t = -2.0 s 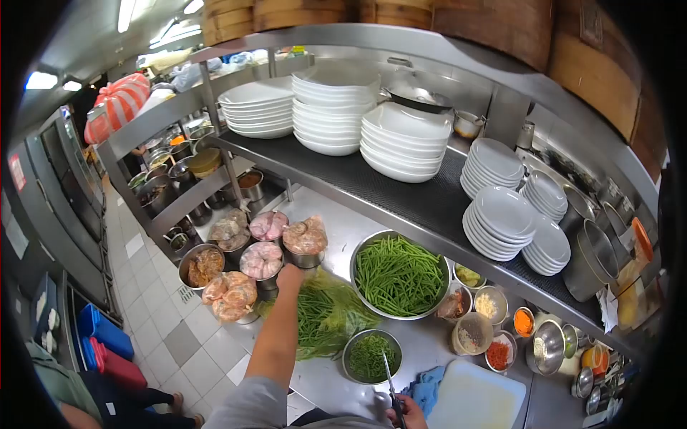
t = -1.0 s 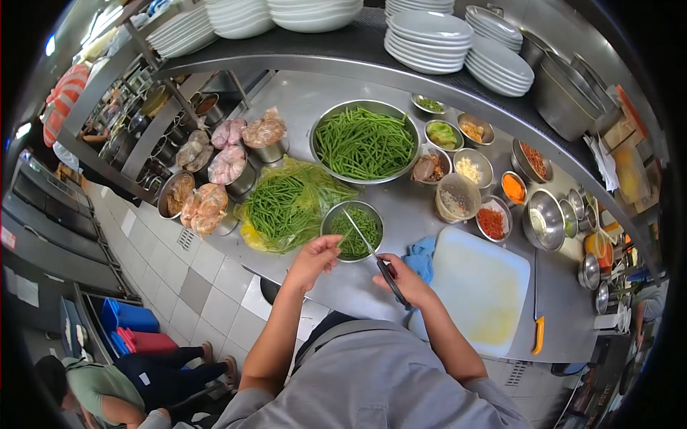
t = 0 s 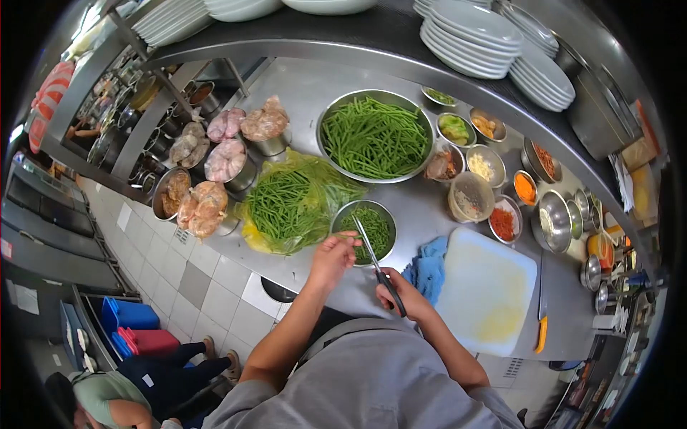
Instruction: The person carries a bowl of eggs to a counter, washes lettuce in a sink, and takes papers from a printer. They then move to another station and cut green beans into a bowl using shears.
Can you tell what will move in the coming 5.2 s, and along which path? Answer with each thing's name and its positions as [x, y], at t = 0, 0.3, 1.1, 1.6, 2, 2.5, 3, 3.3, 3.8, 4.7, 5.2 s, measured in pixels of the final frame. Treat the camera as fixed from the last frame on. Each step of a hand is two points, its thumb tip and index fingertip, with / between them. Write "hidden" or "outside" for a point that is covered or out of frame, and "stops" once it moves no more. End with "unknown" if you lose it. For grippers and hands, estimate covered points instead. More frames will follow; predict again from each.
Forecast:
black-handled kitchen shears: [378, 268] [382, 271] [387, 277] [387, 270] [375, 259] [387, 265] [392, 264] [380, 267] [392, 268] [384, 262] [381, 269]
few green beans: [346, 232] [344, 217] [297, 184] [271, 166] [336, 223] [353, 234] [353, 245] [350, 246] [338, 232] [349, 232] [337, 225]
right hand: [376, 286]/[375, 272] [380, 284]/[378, 277] [386, 292]/[385, 283] [385, 289]/[387, 276] [376, 285]/[382, 257] [386, 289]/[393, 265] [389, 288]/[395, 267] [384, 295]/[395, 266] [390, 292]/[399, 270] [380, 286]/[392, 262] [380, 295]/[388, 271]

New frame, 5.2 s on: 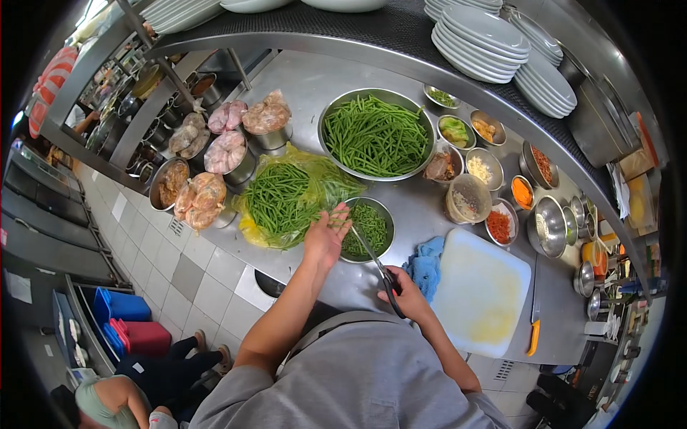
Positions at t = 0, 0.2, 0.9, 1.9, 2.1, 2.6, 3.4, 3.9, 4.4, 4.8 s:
black-handled kitchen shears: [379, 266] [374, 268] [389, 274] [384, 263] [375, 269] [383, 272] [386, 258] [388, 264] [390, 263] [395, 258]
few green beans: [336, 221] [341, 222] [349, 176] hidden hidden hidden hidden hidden hidden hidden
small bunch of green beans: hidden hidden hidden hidden hidden [265, 193] [334, 209] [348, 211] [351, 216] [356, 220]
left hand: [324, 210]/[332, 207] [331, 209]/[337, 207] [353, 174]/[354, 173] [280, 190]/[281, 177] [291, 190]/[290, 175] [265, 191]/[262, 189] [333, 220]/[340, 224] [347, 224]/[349, 226] [347, 227]/[349, 229] [351, 232]/[355, 231]
right hand: [377, 291]/[385, 269] [373, 293]/[384, 267] [386, 295]/[394, 276] [381, 286]/[388, 265] [375, 291]/[380, 270] [381, 294]/[387, 274] [381, 283]/[389, 260] [387, 286]/[393, 265] [386, 285]/[392, 264] [387, 278]/[396, 257]

